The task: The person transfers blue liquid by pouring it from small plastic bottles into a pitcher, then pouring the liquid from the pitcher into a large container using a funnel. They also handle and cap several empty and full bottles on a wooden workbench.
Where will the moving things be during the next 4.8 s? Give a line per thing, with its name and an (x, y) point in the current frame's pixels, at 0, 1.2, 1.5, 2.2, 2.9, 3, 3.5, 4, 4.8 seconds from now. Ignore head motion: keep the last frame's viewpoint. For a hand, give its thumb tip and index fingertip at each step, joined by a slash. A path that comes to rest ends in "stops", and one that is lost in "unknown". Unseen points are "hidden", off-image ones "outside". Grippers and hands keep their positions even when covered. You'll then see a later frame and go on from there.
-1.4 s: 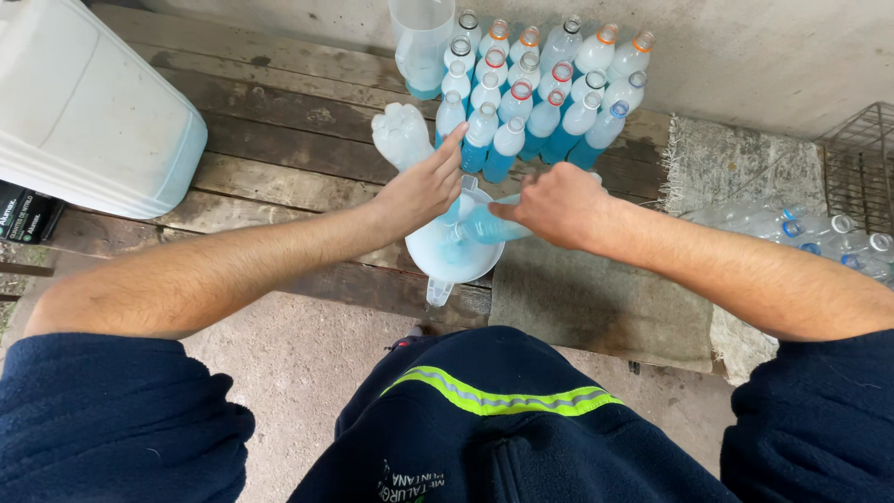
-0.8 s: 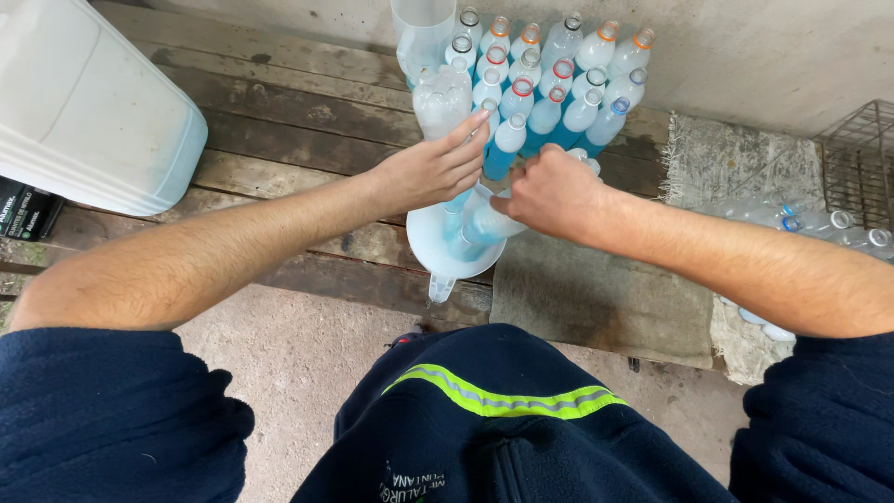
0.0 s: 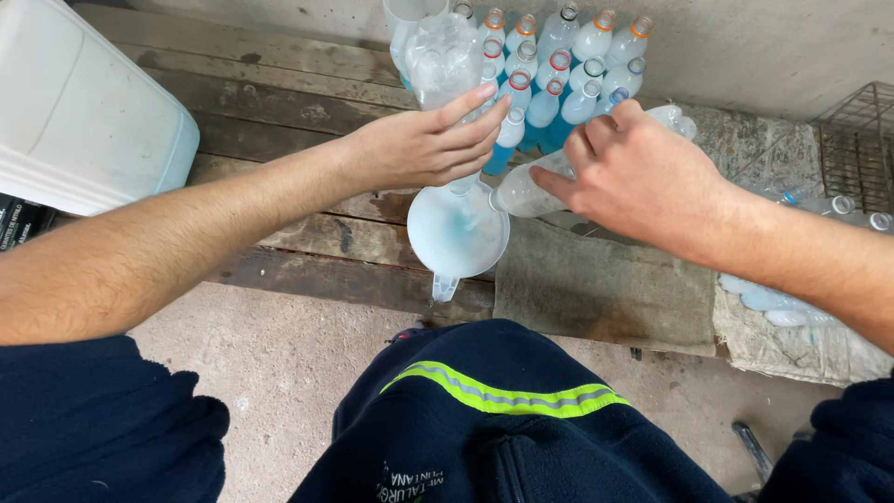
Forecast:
clear plastic bottle: (447, 84) (471, 185) (663, 257) (724, 270) (735, 258) (734, 259) (740, 259) stops
clear ribbed plastic bottle: (580, 168) (604, 275) (712, 323) (845, 358) (812, 327) (813, 327) (818, 325) (826, 327) (826, 327)
left hand: (475, 154)/(488, 135) (499, 232)/(482, 154) (690, 299)/(675, 242) (734, 293)/(731, 258) (742, 284)/(734, 252) (741, 284)/(733, 252) (742, 286)/(730, 255) (791, 290)/(786, 275) (474, 103)/(475, 92)
right hand: (580, 176)/(547, 172) (632, 313)/(596, 261) (757, 352)/(734, 300) (852, 358)/(890, 362) (823, 332)/(855, 328) (824, 331)/(857, 327) (827, 339)/(871, 342) (684, 351)/(690, 382) (498, 131)/(503, 102)

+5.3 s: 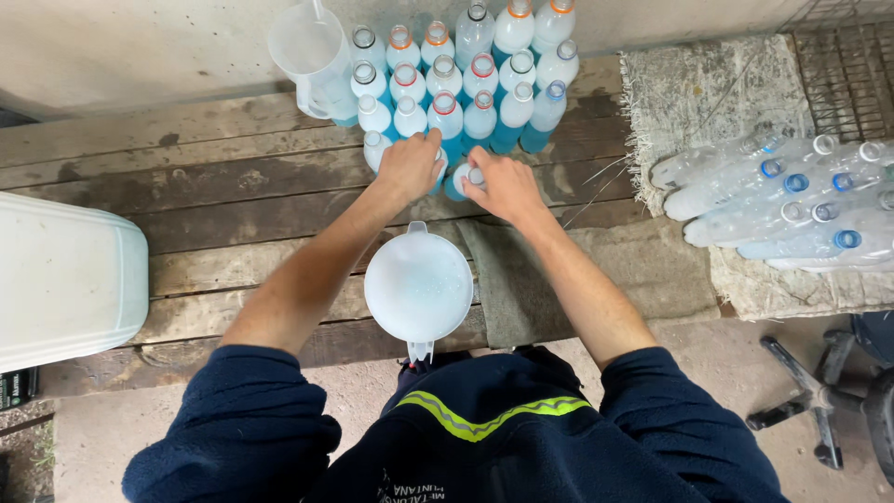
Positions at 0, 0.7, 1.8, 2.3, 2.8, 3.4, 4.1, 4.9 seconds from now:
clear plastic bottle: (432, 168) (558, 298) (563, 313) (418, 344) (322, 327) (317, 306) (320, 274) (312, 235)
clear ribbed plastic bottle: (465, 180) (608, 280) (592, 281) (535, 296) (518, 310) (518, 308) (522, 301) (535, 248)
left hand: (436, 164)/(432, 149) (564, 298)/(556, 281) (585, 321)/(560, 292) (443, 366)/(411, 321) (347, 339)/(344, 307) (342, 312)/(354, 287) (351, 280)/(365, 267) (359, 265)/(374, 247)
right hand: (466, 184)/(475, 170) (610, 280)/(624, 267) (576, 304)/(589, 278) (546, 331)/(533, 271) (516, 338)/(485, 284) (523, 341)/(489, 287) (524, 333)/(491, 282) (515, 287)/(470, 256)

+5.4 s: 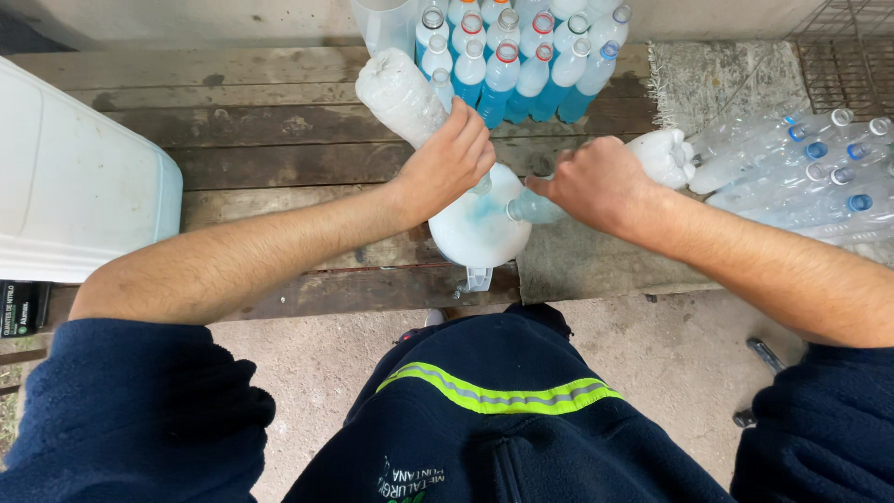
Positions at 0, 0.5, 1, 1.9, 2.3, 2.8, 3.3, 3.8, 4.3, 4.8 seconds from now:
clear plastic bottle: (422, 119) (428, 110) (421, 142) (700, 159) (691, 160) (668, 165) (676, 163) (679, 173) (702, 189) (713, 186)
clear ribbed plastic bottle: (605, 180) (617, 169) (583, 223) (877, 265) outside outside outside outside outside outside
left hand: (462, 158)/(474, 143) (478, 148)/(487, 139) (440, 172)/(475, 117) (788, 173)/(811, 114) (768, 171)/(783, 122) (714, 170)/(722, 131) (727, 173)/(731, 128) (737, 188)/(734, 140) (768, 194)/(768, 157) (790, 198)/(770, 157)
right hand: (567, 175)/(542, 177) (577, 185)/(545, 178) (589, 253)/(581, 204) (881, 276)/outside outside outside (888, 225)/outside outside outside outside

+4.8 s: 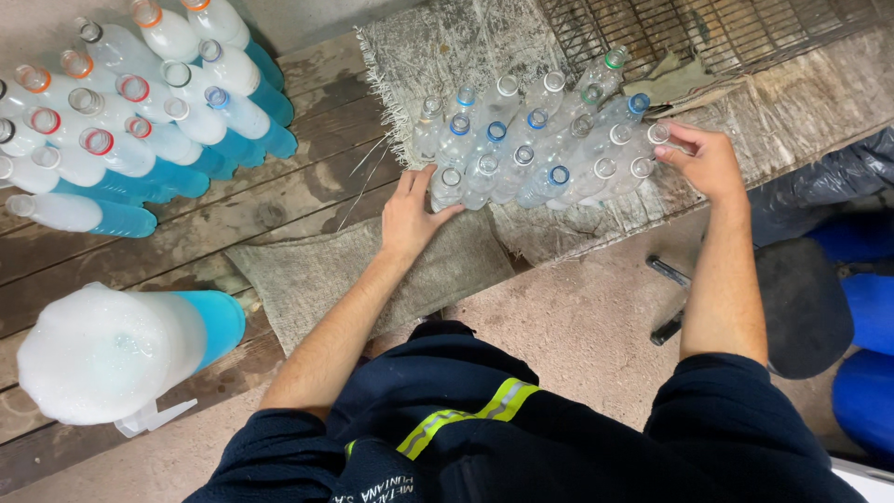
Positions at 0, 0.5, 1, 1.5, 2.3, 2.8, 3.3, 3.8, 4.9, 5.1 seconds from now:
translucent plastic pitcher: (123, 349) (123, 349) (123, 349) (123, 349) (121, 351) (87, 368) (104, 356) outside outside outside
left hand: (465, 209)/(434, 167) (458, 218)/(424, 170) (391, 328)/(366, 292) (241, 480)/(229, 468) outside outside outside outside outside outside
right hand: (657, 152)/(661, 122) (669, 165)/(676, 127) (692, 253)/(676, 204) (334, 401)/(314, 385) (181, 404)/(184, 390) (150, 416)/(141, 423) (157, 429)/(200, 369) outside/(64, 419) outside outside

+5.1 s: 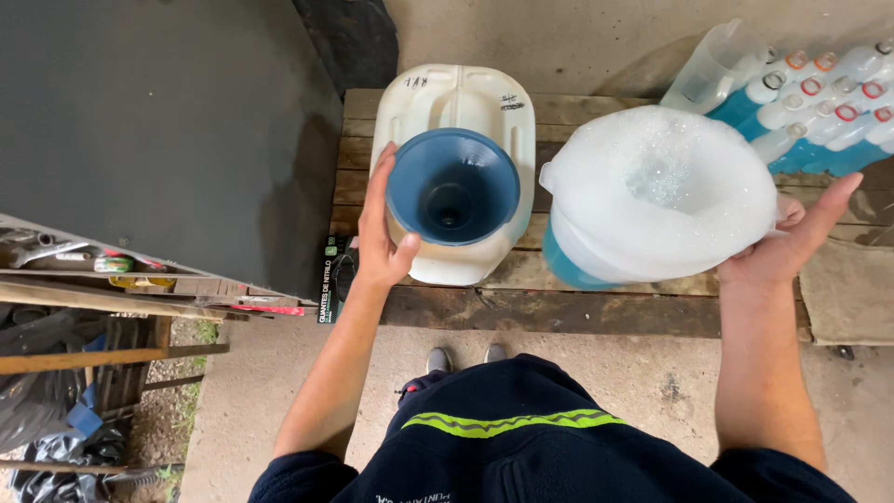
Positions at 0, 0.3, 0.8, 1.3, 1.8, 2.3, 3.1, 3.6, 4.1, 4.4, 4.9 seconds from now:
translucent plastic pitcher: (657, 196) (633, 182) (616, 169) (618, 161) (612, 164) (613, 163) (606, 157) stops
right hand: (853, 194)/(768, 225) (832, 143)/(773, 208) (809, 82)/(742, 152) (751, 85)/(758, 109) (754, 75)/(713, 107) (719, 144)/(710, 121) (709, 130)/(693, 105) (697, 128)/(693, 115) (689, 126)/(720, 132) (685, 121)/(688, 116) (677, 126)/(685, 114)

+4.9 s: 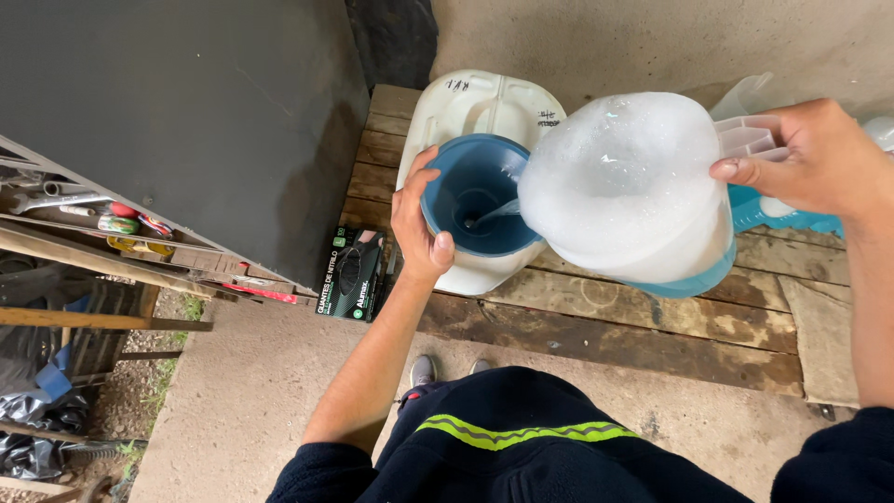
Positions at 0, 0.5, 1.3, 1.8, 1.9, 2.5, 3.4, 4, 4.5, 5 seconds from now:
right hand: (715, 169)/(722, 159) (711, 170)/(738, 175) (710, 170)/(723, 161) (709, 172)/(739, 169) (710, 171)/(736, 164) (707, 168)/(765, 168) (707, 165)/(730, 152) (705, 161)/(728, 149) (703, 161)/(737, 159) (705, 159)/(725, 152)

